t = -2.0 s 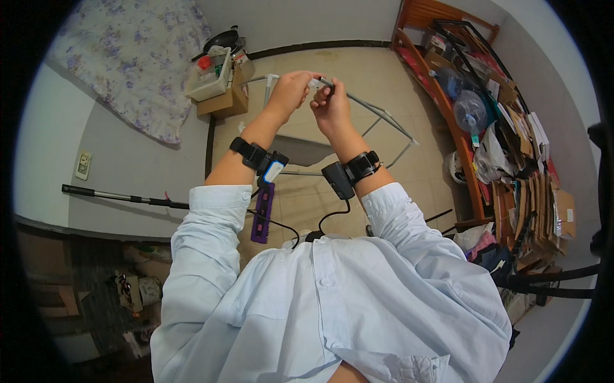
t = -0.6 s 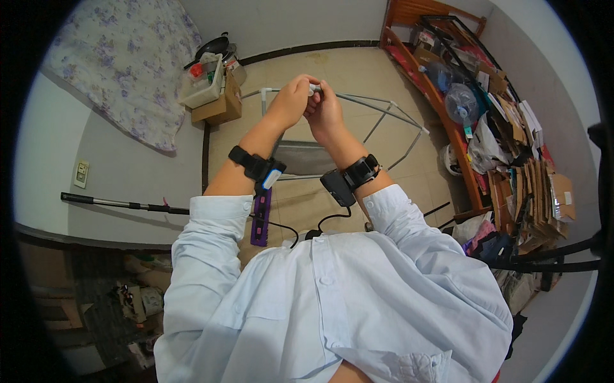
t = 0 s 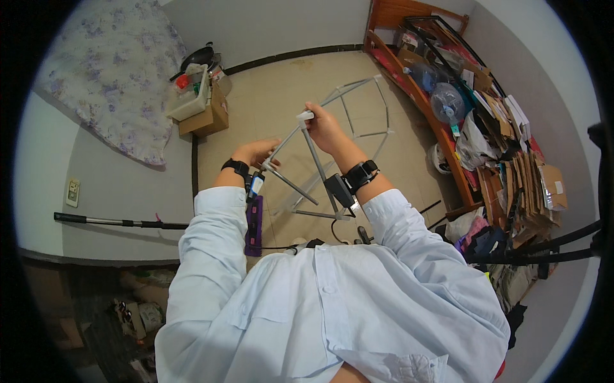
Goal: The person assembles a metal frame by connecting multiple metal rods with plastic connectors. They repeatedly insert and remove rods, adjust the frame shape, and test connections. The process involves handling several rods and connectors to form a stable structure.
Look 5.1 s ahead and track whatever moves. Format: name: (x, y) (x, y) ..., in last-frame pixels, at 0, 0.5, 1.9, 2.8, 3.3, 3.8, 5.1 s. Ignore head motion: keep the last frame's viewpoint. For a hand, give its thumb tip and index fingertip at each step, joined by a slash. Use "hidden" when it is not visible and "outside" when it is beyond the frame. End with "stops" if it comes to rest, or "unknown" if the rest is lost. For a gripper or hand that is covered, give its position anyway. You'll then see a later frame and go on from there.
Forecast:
metal rack frame with white connectors and gray fabric shelf: (331, 153) (321, 162) (326, 127) (343, 154) (313, 125) (286, 92) (268, 43)
short gray metal rod: hidden hidden (251, 173) (269, 182) (295, 106) (281, 62) outside
left hand: (278, 146)/(274, 153) (288, 137)/(291, 141) (290, 88)/(293, 91) (324, 112)/(323, 116) (332, 76)/(333, 82) (252, 68)/(266, 69) (235, 65)/(220, 50)
right hand: (308, 103)/(306, 114) (347, 134)/(336, 142) (380, 157)/(380, 153) (322, 131)/(322, 127) (346, 114)/(344, 107) (330, 71)/(327, 60) (434, 1)/outside

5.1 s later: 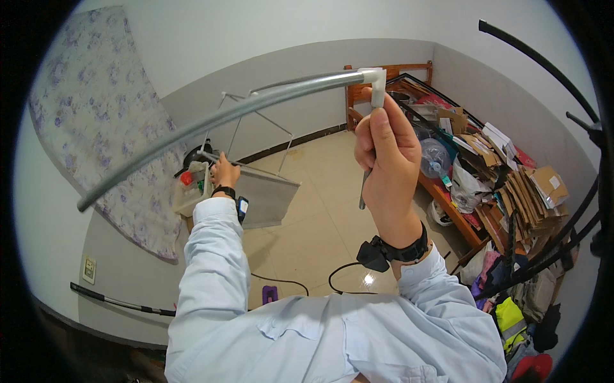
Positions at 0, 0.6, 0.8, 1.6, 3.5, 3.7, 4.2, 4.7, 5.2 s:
metal rack frame with white connectors and gray fabric shelf: (264, 153) (281, 169) (284, 177) (313, 181) (329, 259) (325, 257) (318, 255) stops
short gray metal rod: (211, 121) (375, 91) (441, 167) (399, 246) (371, 217) (361, 201) hidden hidden hidden
left hand: (236, 168)/(221, 153) (219, 159)/(215, 160) (216, 154)/(209, 153) (271, 121)/(259, 119) (331, 229)/(327, 227) (323, 231)/(319, 229) (318, 226)/(314, 222) stops
right hand: (379, 114)/(366, 89) (419, 125)/(414, 116) (422, 161)/(418, 157) (343, 195)/(349, 193) (352, 213)/(349, 217) (343, 214)/(341, 218) (339, 208)/(335, 213) (343, 205)/(338, 212) (342, 208)/(340, 214)

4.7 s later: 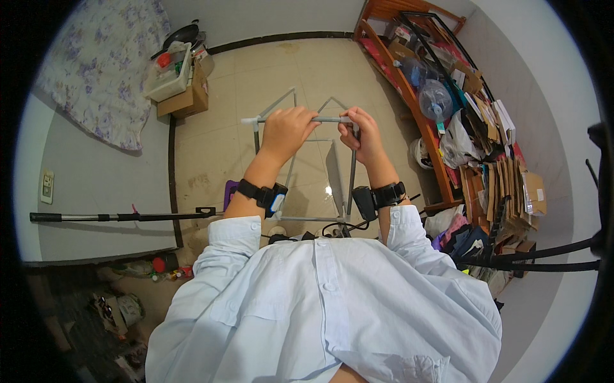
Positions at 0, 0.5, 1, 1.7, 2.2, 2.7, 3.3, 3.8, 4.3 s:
metal rack frame with white connectors and gray fabric shelf: (307, 161) (307, 165) (306, 165) (306, 165) (310, 148) (318, 144) (302, 155) (296, 125) (304, 122)
short gray metal rod: hidden hidden hidden hidden hidden (395, 139) (368, 178) (346, 207) hidden
left hand: (318, 124)/(313, 118) (318, 125)/(315, 118) (320, 124)/(316, 116) (307, 93)/(305, 84) (279, 77)/(290, 81) (329, 113)/(324, 98) (328, 112)/(321, 107) (323, 84)/(316, 77) (234, 56)/(238, 56)
right hand: (353, 110)/(344, 117) (351, 114)/(346, 120) (353, 109)/(340, 115) (362, 108)/(342, 114) (366, 109)/(352, 115) (347, 95)/(326, 96) (330, 121)/(326, 114) (345, 176)/(345, 160) (381, 165)/(384, 165)

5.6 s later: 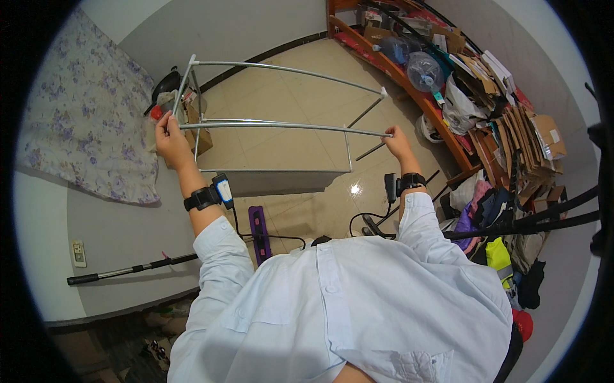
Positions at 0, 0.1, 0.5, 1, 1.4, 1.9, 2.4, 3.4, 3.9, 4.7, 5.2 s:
metal rack frame with white connectors and gray fabric shelf: (278, 126) (279, 125) (281, 114) (283, 98) (283, 110) (304, 130) (283, 161) (247, 171) (248, 165) (237, 153) (246, 159)
short gray metal rod: hidden hidden (408, 153) (443, 127) (440, 122) (258, 119) (235, 200) (177, 219) (176, 214) (162, 205) (163, 201)
left hand: (170, 117)/(170, 113) (170, 116)/(171, 112) (175, 105)/(174, 102) (151, 120)/(152, 117) (159, 130)/(160, 127) (271, 152)/(276, 156) (266, 136)/(277, 134) (216, 149)/(224, 148) (223, 138)/(231, 135) (222, 123)/(231, 122) (231, 123)/(243, 121)
right hand: (382, 135)/(388, 130) (381, 136)/(386, 130) (376, 147)/(384, 138) (379, 118)/(391, 112) (382, 117)/(381, 119) (323, 96)/(330, 94) (288, 135)/(285, 130) (255, 143)/(250, 137) (254, 139)/(246, 127) (261, 131)/(252, 112) (261, 126)/(256, 116)

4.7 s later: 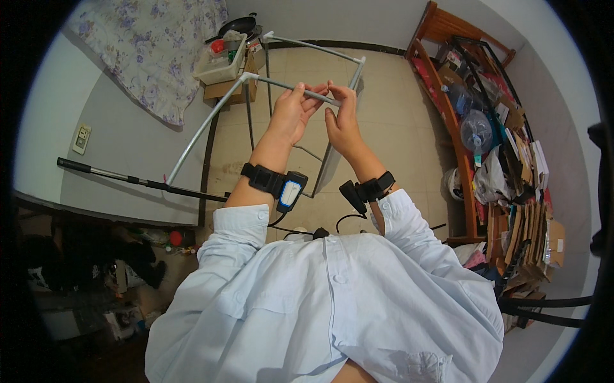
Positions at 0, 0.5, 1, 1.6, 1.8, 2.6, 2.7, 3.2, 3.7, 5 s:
metal rack frame with white connectors and gray fabric shelf: (299, 117) (304, 126) (318, 117) (317, 113) (310, 106) (330, 115) (332, 115) (320, 131) (329, 143) (352, 159)
short gray metal rod: (200, 129) (202, 126) (196, 121) (204, 138) (191, 121) (201, 104) (203, 106) (226, 75) (241, 80) (277, 118)
left hand: (300, 83)/(309, 86) (306, 87)/(319, 92) (267, 69)/(272, 79) (283, 71)/(288, 85) (286, 61)/(291, 76) (292, 62)/(292, 78) (291, 64)/(291, 80) (311, 76)/(305, 92) (313, 104)/(306, 118) (312, 115)/(321, 122)
right hand: (332, 109)/(334, 88) (334, 105)/(335, 93) (330, 110)/(327, 85) (349, 118)/(346, 100) (347, 122)/(347, 100) (334, 125)/(348, 96) (338, 128)/(350, 104) (341, 151)/(352, 123) (365, 114)/(383, 111) (386, 116)/(396, 104)

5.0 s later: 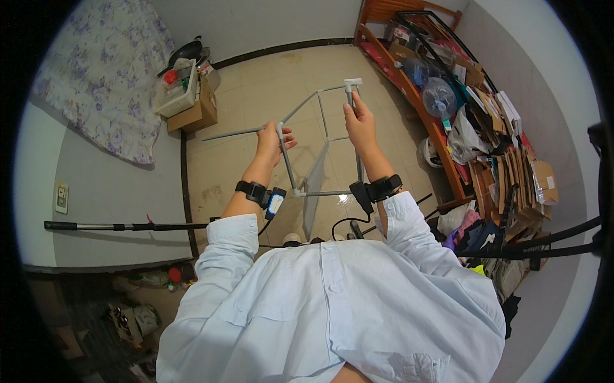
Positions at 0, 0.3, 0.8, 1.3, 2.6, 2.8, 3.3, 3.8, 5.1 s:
metal rack frame with white connectors and gray fabric shelf: (321, 153) (323, 153) (328, 160) (326, 183) (335, 191) (341, 178) (349, 173) (339, 178) (338, 173)
short gray metal rod: (240, 132) (237, 132) (236, 123) (244, 117) (249, 115) (252, 115) (261, 93) (313, 127) (305, 132)
left hand: (273, 121)/(283, 126) (267, 118)/(283, 122) (277, 112)/(295, 115) (276, 113)/(283, 131) (237, 95)/(244, 109) (239, 96)/(245, 108) (272, 74)/(267, 88) (329, 131)/(328, 130) (322, 128)/(318, 127)
right hand: (343, 104)/(350, 90) (351, 103)/(356, 91) (342, 111)/(355, 93) (295, 138)/(298, 131) (295, 139)/(304, 139) (297, 139)/(305, 137) (325, 127)/(330, 123) (344, 125)/(346, 103) (343, 137)/(345, 124)

